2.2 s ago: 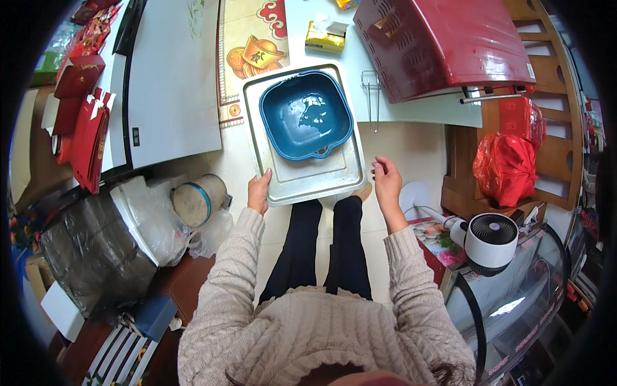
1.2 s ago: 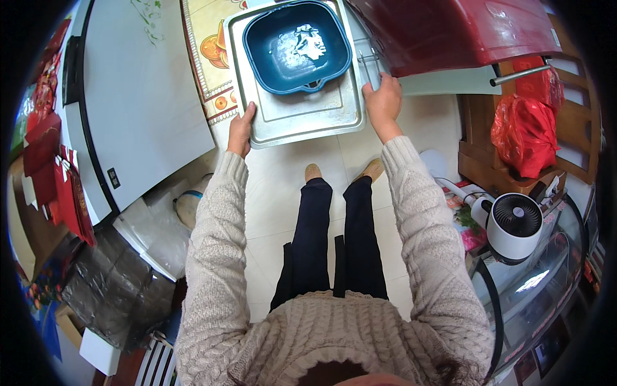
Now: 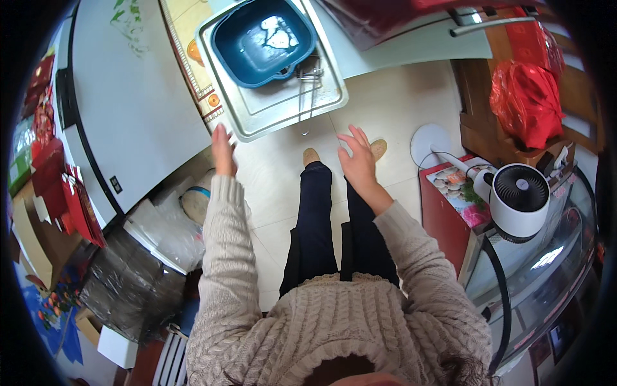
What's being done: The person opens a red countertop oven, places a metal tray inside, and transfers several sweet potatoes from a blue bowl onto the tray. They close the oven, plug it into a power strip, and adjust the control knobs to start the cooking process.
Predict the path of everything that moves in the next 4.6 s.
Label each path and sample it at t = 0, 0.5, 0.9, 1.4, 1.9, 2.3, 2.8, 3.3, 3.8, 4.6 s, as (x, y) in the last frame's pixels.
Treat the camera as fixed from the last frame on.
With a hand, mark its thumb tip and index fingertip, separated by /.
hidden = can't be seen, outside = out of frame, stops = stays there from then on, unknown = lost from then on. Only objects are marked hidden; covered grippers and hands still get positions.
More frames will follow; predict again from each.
left hand: (222, 125)/(222, 123) (236, 209)/(233, 195) (307, 234)/(296, 217) (356, 169)/(349, 164) (409, 137)/(390, 106) (428, 103)/(412, 92) (440, 105)/(423, 100) (431, 148)/(415, 145) (439, 120)/(425, 122) (518, 88)/(505, 81)
right hand: (342, 146)/(341, 131) (420, 195)/(411, 189) (400, 252)/(405, 241) (445, 232)/(435, 224) (450, 183)/(451, 178) (497, 87)/(494, 91) outside outside outside outside

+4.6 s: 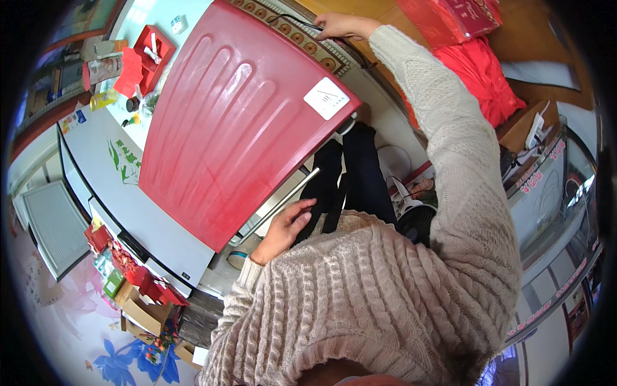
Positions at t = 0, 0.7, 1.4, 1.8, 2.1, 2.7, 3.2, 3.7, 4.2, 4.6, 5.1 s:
black oven plug with cord: hidden hidden (475, 118) (478, 111) (467, 103) (462, 110) (456, 116) (453, 117) (464, 110) (470, 117) (426, 150)
left hand: (310, 216)/(313, 200) (397, 76)/(408, 77) (415, 105)/(419, 110) (452, 120)/(445, 117) (466, 108)/(463, 100) (459, 112)/(458, 107) (453, 117)/(452, 112) (449, 118)/(449, 114) (459, 111)/(459, 107) (465, 119)/(464, 113) (418, 151)/(420, 143)
right hand: (312, 40)/(314, 33) (286, 2)/outside (464, 118)/(455, 114) (463, 108)/(462, 103) (455, 103)/(452, 100) (536, 133)/(536, 135) (527, 132)/(536, 139) (522, 123)/(531, 132) (534, 143)/(537, 152) (467, 150)/(470, 149) (442, 135)/(443, 129)

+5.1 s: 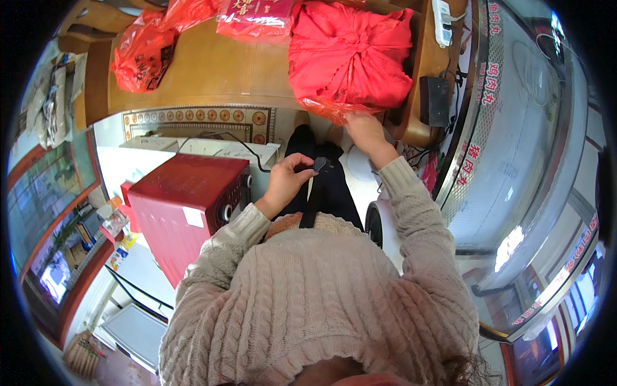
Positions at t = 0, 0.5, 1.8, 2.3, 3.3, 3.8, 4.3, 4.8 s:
black oven plug with cord: (320, 165) (299, 196) (217, 209) (216, 157) (233, 147) (235, 151) (224, 151) (230, 155)
red gift box in plastic bag: (255, 17) (255, 17) (255, 17) outside (260, 4) (239, 10) (242, 10) (217, 25)
left hand: (311, 172)/(310, 164) (294, 205)/(291, 197) (223, 216)/(221, 207) (218, 161)/(214, 152) (232, 149)/(230, 142) (234, 153)/(232, 147) (222, 152)/(221, 147) (231, 157)/(229, 152)
right hand: (349, 125)/(349, 118) (371, 175)/(376, 171) (332, 204)/(333, 192) outside outside (254, 1)/outside outside outside

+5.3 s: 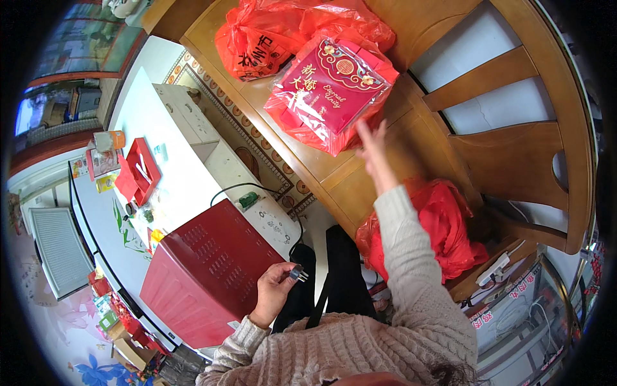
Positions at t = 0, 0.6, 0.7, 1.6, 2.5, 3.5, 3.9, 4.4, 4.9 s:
black oven plug with cord: (297, 273) (294, 276) (293, 277) (281, 277) (272, 278) (284, 282) (276, 292) (273, 287) (275, 293)
red gift box in plastic bag: (331, 89) (307, 63) (302, 56) (274, 25) stops
red cloth bundle in plastic bag: (429, 232) (429, 232) (429, 232) (429, 232) (419, 235) (363, 90) (358, 89) (328, 51) (319, 57)
left hand: (296, 276)/(296, 268) (293, 278)/(293, 270) (293, 281)/(293, 272) (283, 279)/(286, 268) (274, 282)/(275, 271) (280, 286)/(278, 279) (277, 293)/(274, 286) (273, 290)/(270, 282) (273, 293)/(269, 285)
right hand: (358, 119)/(384, 121) (301, 89)/(325, 85) (289, 84)/(314, 81) (348, 192)/(350, 181) (433, 260)/(435, 248) (392, 114)/(401, 112) (369, 106)/(379, 102) (312, 59)/(319, 57) (343, 93)/(344, 90)

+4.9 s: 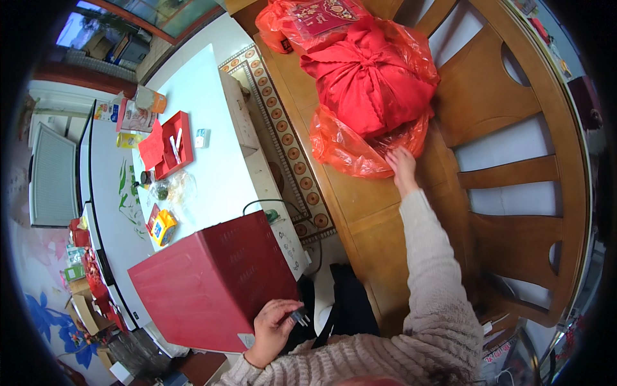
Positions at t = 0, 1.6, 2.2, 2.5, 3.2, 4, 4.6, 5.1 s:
red countertop oven: (220, 285) (215, 284) (213, 281) (210, 280) (216, 282) (204, 278) (211, 238) (211, 238)
black oven plug with cord: (300, 316) (291, 268) (290, 275) (298, 283) (306, 299) (282, 282) (369, 338) (246, 357)
left hand: (297, 316)/(297, 307) (148, 294)/(160, 287) (143, 287)/(153, 280) (146, 284)/(155, 283) (149, 285)/(160, 279) (145, 291)/(156, 284) (137, 268)/(134, 259) (243, 368)/(251, 366)
right hand: (397, 147)/(396, 144) (270, 274)/(284, 274) (265, 283)/(279, 277) (274, 285)/(280, 280) (283, 294)/(278, 276) (262, 278)/(262, 262) (358, 322)/(348, 314) (242, 349)/(245, 342)

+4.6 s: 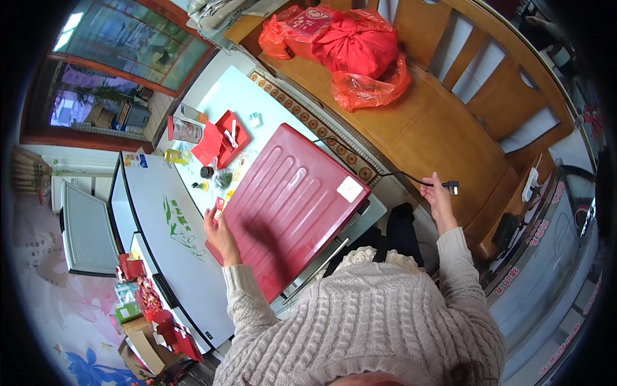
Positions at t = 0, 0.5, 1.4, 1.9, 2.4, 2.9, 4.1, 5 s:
black oven plug with cord: (450, 186) (369, 194) (420, 170) (436, 163) (440, 162) (438, 165) (423, 174) hidden
left hand: (222, 215)/(217, 209) (373, 201)/(379, 181) (418, 176)/(420, 167) (433, 166)/(435, 158) (437, 165)/(439, 158) (434, 167)/(436, 160) (424, 178)/(421, 170) (525, 193)/(532, 178)
right hand: (434, 172)/(423, 178) (361, 198)/(361, 189) (498, 218)/(498, 217) (526, 188)/(532, 194) (524, 189)/(529, 197) (527, 188)/(527, 197) (534, 200)/(535, 197) (533, 184)/(533, 180)

